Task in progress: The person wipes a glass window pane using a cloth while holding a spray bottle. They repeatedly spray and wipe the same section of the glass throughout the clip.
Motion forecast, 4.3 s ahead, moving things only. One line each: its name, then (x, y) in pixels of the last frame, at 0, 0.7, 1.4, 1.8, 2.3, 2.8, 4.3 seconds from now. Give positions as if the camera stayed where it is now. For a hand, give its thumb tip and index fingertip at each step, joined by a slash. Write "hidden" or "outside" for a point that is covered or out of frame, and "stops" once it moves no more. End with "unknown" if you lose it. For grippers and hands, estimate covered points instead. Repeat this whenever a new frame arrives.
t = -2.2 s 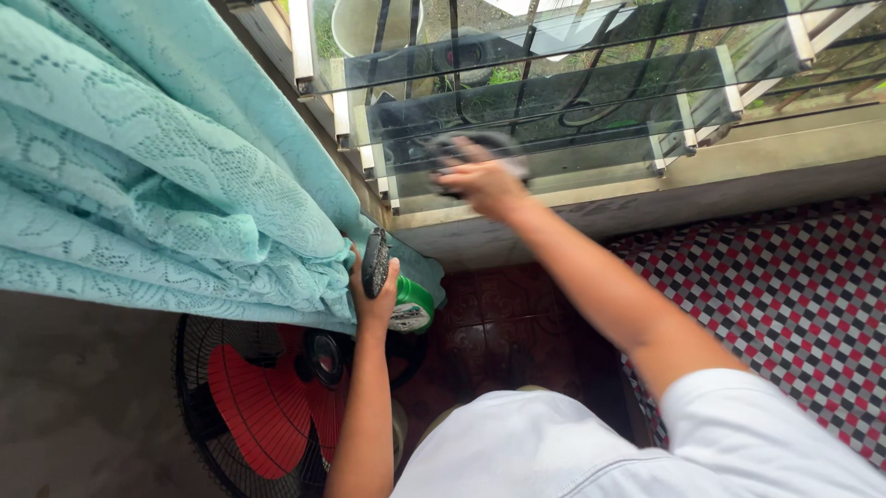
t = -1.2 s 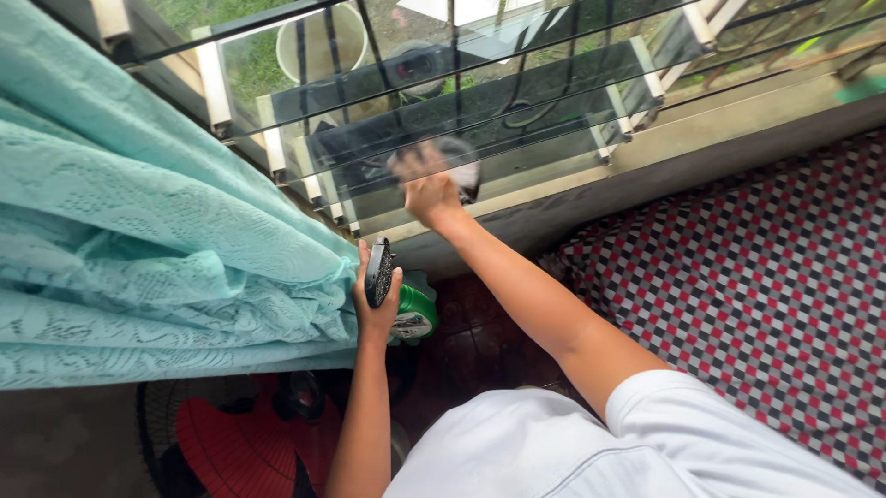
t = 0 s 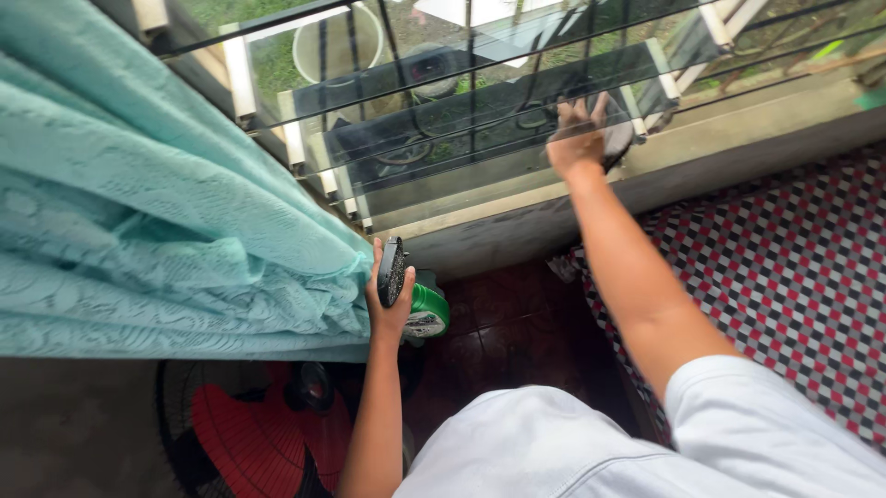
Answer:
green spray bottle: (410, 293) (414, 291) (406, 298) (406, 310) (393, 313) (390, 312) (570, 243)
gray cleaning cloth: (598, 125) (578, 123) (525, 139) (484, 155) (542, 124) (431, 151) (651, 223)
left hand: (412, 268)/(376, 239) (418, 268)/(384, 235) (410, 276)/(376, 242) (409, 283)/(379, 254) (395, 288)/(378, 261) (394, 286)/(375, 262) (583, 196)/(567, 200)
right hand: (557, 128)/(558, 102) (546, 145)/(538, 114) (498, 152)/(489, 130) (440, 154)/(444, 142) (503, 131)/(504, 105) (415, 162)/(403, 150) (649, 245)/(645, 224)

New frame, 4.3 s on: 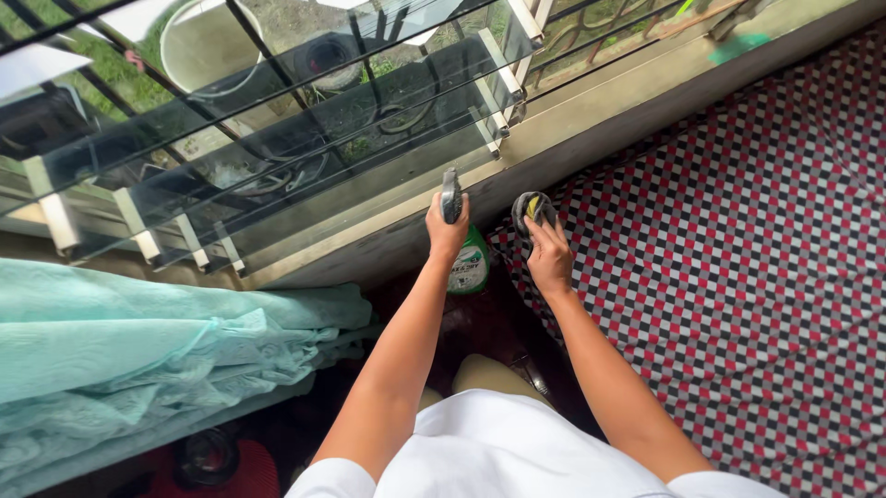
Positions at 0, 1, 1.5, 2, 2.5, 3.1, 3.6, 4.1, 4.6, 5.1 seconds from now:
green spray bottle: (462, 246) (451, 254) (440, 254) (379, 271) (354, 289) (352, 294) (428, 264) (456, 256) (417, 266) (377, 286)
gray cleaning cloth: (533, 213) (498, 196) (500, 201) (465, 192) (460, 194) (462, 192) (482, 190) (506, 192) (482, 179) (461, 140)
left hand: (464, 197)/(452, 203) (458, 203)/(447, 197) (434, 201)/(429, 205) (368, 233)/(360, 227) (338, 258)/(326, 252) (330, 248)/(329, 255) (423, 212)/(413, 211) (453, 202)/(444, 200) (406, 219)/(403, 224) (369, 245)/(362, 240)
right hand: (536, 235)/(528, 216) (503, 220)/(491, 201) (505, 223)/(495, 205) (475, 215)/(459, 198) (471, 216)/(454, 200) (471, 214)/(455, 198) (487, 213)/(474, 195) (507, 215)/(496, 196) (487, 204)/(475, 186) (432, 149)/(434, 119)

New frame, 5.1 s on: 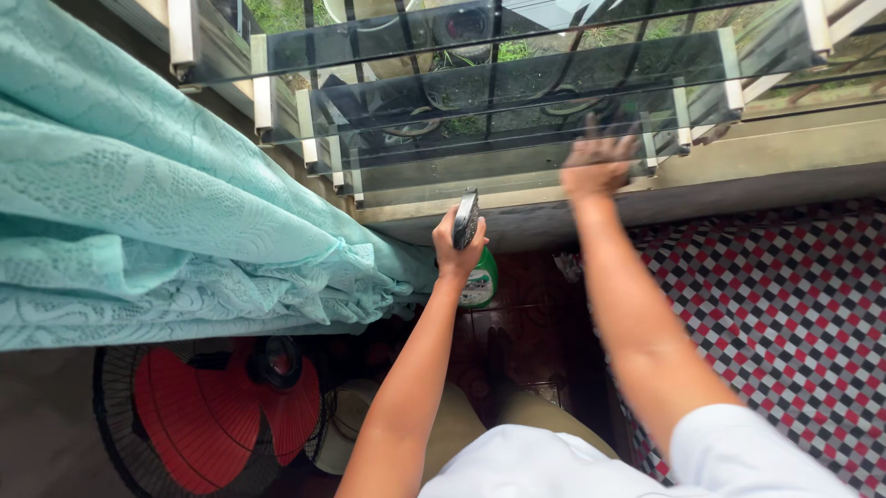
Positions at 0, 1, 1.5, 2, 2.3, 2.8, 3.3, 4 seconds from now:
green spray bottle: (473, 260) (506, 246) (487, 241) (441, 245) (460, 244) (454, 250) (427, 256) (404, 266)
gray cleaning cloth: (606, 142) (602, 139) (601, 133) (557, 153) (579, 148) (607, 134) (622, 130) (603, 133)
left hand: (481, 217)/(474, 210) (533, 218)/(524, 195) (513, 213)/(503, 198) (446, 213)/(436, 202) (465, 217)/(454, 204) (465, 222)/(454, 208) (431, 227)/(416, 214) (409, 235)/(400, 223)
right hand: (571, 142)/(586, 111) (579, 161)/(571, 139) (581, 147)/(582, 122) (550, 178)/(535, 160) (556, 152)/(561, 132) (586, 142)/(590, 109) (596, 142)/(602, 116) (581, 157)/(568, 131)

